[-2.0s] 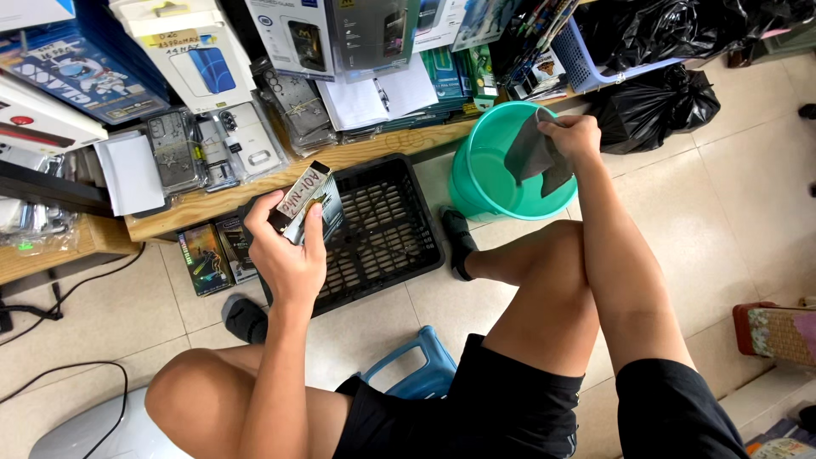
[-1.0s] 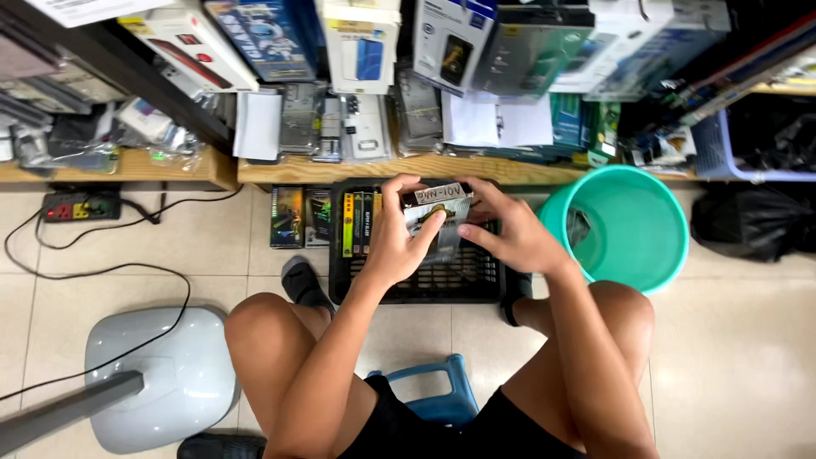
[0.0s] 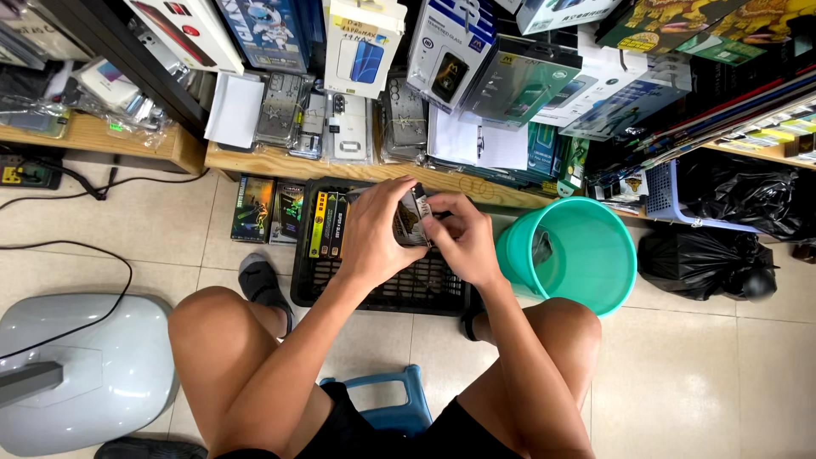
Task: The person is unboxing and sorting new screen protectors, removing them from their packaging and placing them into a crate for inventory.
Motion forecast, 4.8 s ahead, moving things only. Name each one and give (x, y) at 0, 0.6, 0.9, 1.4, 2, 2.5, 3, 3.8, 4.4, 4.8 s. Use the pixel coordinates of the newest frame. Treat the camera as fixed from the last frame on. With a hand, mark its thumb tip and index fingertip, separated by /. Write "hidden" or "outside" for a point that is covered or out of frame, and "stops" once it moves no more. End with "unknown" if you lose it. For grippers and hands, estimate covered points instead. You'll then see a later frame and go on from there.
screen protector box with handwritten label: (412, 215) (411, 229) (417, 228) (418, 227) (424, 231) (424, 228) (423, 229) (421, 233) stops
left hand: (422, 241)/(414, 181) (416, 253)/(418, 191) (415, 252)/(426, 194) (420, 250)/(432, 190) (422, 253)/(430, 222) (432, 240)/(434, 219) (429, 258)/(432, 219) (425, 260)/(434, 222) (427, 267)/(440, 223) (427, 264)/(435, 229)
right hand: (430, 218)/(430, 203) (428, 222)/(428, 209) (426, 231)/(433, 211) (431, 227)/(437, 212) (431, 234)/(441, 213) (437, 235)/(445, 216) (434, 235)/(446, 209) (432, 240)/(440, 214) (434, 246)/(439, 218) (430, 250)/(437, 219)

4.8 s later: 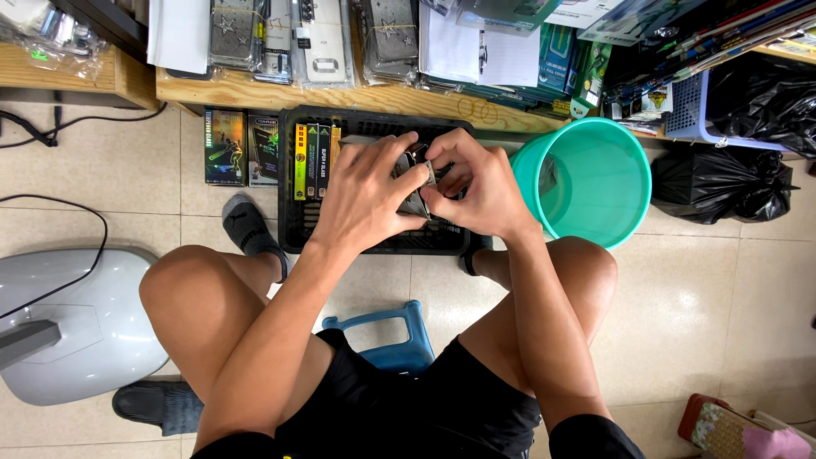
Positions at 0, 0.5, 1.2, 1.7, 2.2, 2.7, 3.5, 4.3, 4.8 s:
screen protector box with handwritten label: (414, 181) (416, 175) (418, 162) (384, 155) (371, 144) (386, 151) (408, 162) (394, 156) (401, 161)
left hand: (423, 210)/(430, 170) (417, 201)/(421, 169) (427, 193)/(414, 141) (420, 187)/(368, 103) (401, 181)/(352, 90) (418, 194)/(372, 91) (428, 202)/(424, 112) (428, 199)/(377, 100) (425, 195)/(390, 109)
right hand: (425, 196)/(433, 159) (431, 183)/(434, 159) (449, 146)/(439, 122) (431, 163)/(399, 120) (405, 169)/(403, 119) (423, 162)/(400, 137) (430, 167)/(423, 144) (422, 174)/(408, 142) (427, 171)/(413, 147)

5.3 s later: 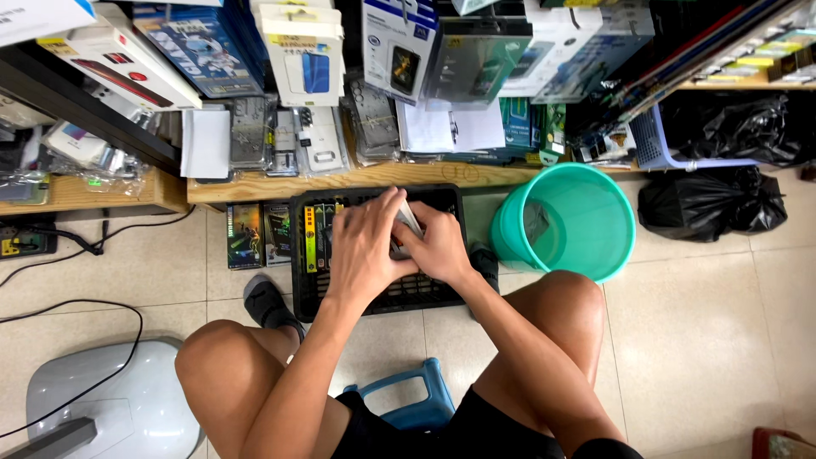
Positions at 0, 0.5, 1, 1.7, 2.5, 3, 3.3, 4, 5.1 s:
screen protector box with handwritten label: (404, 227) (409, 166) (360, 170) (346, 191) (377, 286) (358, 290) (329, 300) stops
stack of white-sleeved screen protectors: hidden hidden hidden (477, 171) (460, 175) (450, 183) (440, 190) (417, 197) (423, 188)
left hand: (419, 259)/(403, 190) (410, 221)/(378, 181) (375, 219)/(350, 187) (306, 199)/(317, 195) (365, 282)/(348, 284) (361, 285)/(340, 291) (363, 224)/(399, 226) (395, 231)/(419, 221) (403, 202)/(422, 191)
right hand: (394, 220)/(402, 228) (461, 178)/(441, 175) (442, 176)/(412, 181) (509, 151)/(483, 167) (511, 162)/(493, 171) (497, 168)/(485, 179) (481, 164)/(483, 178) (439, 201)/(413, 192) (424, 197)/(432, 183)

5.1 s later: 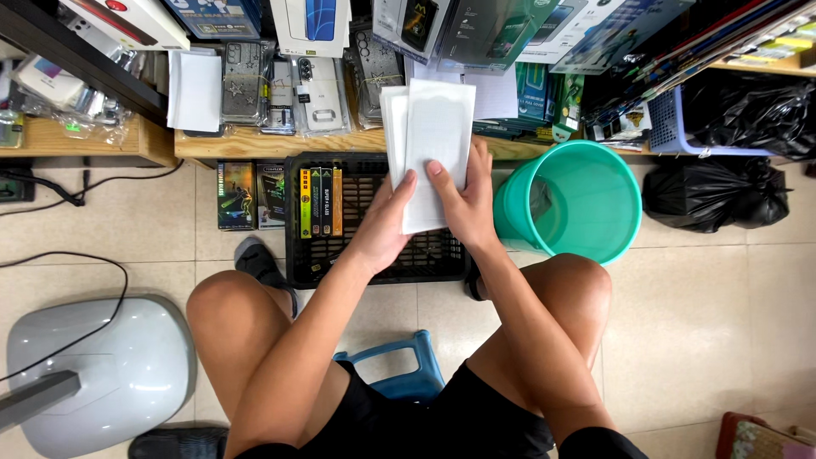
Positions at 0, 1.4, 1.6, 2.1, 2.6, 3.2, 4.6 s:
stack of white-sleeved screen protectors: (431, 153) (384, 135) (393, 130) (396, 132) (389, 130) (406, 134) (361, 159)
left hand: (409, 167)/(430, 157) (350, 157)/(356, 145) (344, 154)/(356, 145) (350, 151)/(360, 138) (333, 150)/(358, 145) (370, 154)/(390, 161) (377, 180)/(377, 115)
right hand: (432, 163)/(441, 149) (429, 167)/(432, 169) (438, 156)/(439, 158) (443, 156)/(447, 153) (438, 157)/(442, 159) (431, 168)/(438, 157) (396, 257)/(412, 186)

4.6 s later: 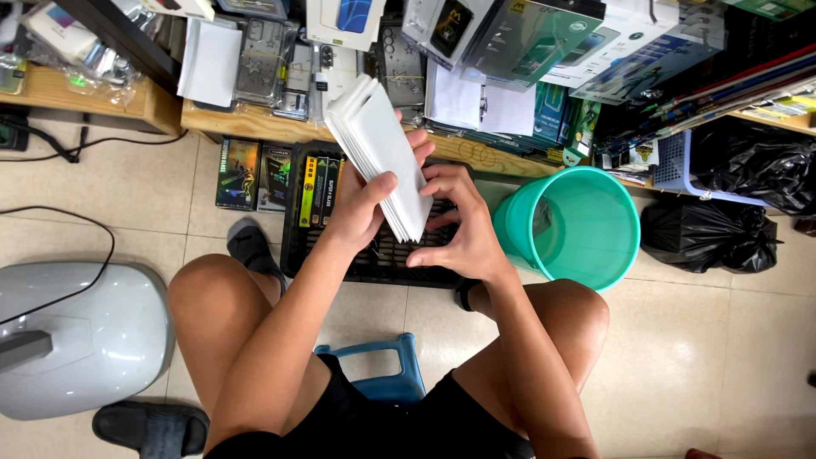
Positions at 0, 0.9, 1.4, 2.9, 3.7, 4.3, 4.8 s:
stack of white-sleeved screen protectors: (380, 158) (381, 153) (387, 160) (363, 161) (389, 164) (364, 169) (380, 197)
left hand: (395, 182)/(401, 115) (403, 165)/(388, 151) (378, 147)/(415, 148) (390, 156)/(378, 131) (412, 163)/(390, 129) (330, 137)/(348, 124) (331, 147)/(360, 135)
right hand: (402, 261)/(426, 192) (411, 187)/(408, 194) (416, 191)/(402, 196) (441, 194)/(419, 162) (427, 161)/(412, 151) (408, 181)/(393, 167) (417, 218)/(406, 205)

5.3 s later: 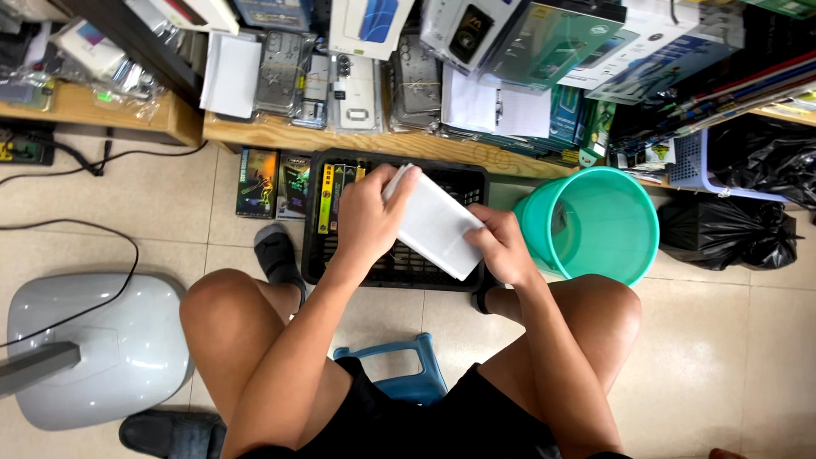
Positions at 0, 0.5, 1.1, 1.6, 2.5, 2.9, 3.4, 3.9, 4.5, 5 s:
stack of white-sleeved screen protectors: (436, 222) (458, 205) (460, 213) (470, 195) (418, 199) (416, 210) (459, 211) (419, 173) (405, 185) (372, 203)
left hand: (417, 173)/(409, 188) (395, 167)/(411, 183) (404, 168)/(440, 194) (399, 168)/(420, 181) (394, 178)/(382, 161) (420, 197)/(407, 177) (478, 231)/(459, 164) (447, 183)/(410, 125) (426, 205)/(403, 133) (452, 242)/(433, 189)
right hand: (468, 234)/(464, 236) (500, 192)/(492, 191) (502, 196)/(496, 208) (514, 178)/(511, 190) (455, 200)/(502, 138) (415, 246)/(431, 184) (433, 249)/(432, 203) (491, 179)/(443, 173) (425, 205)/(400, 210) (374, 210)/(377, 217)

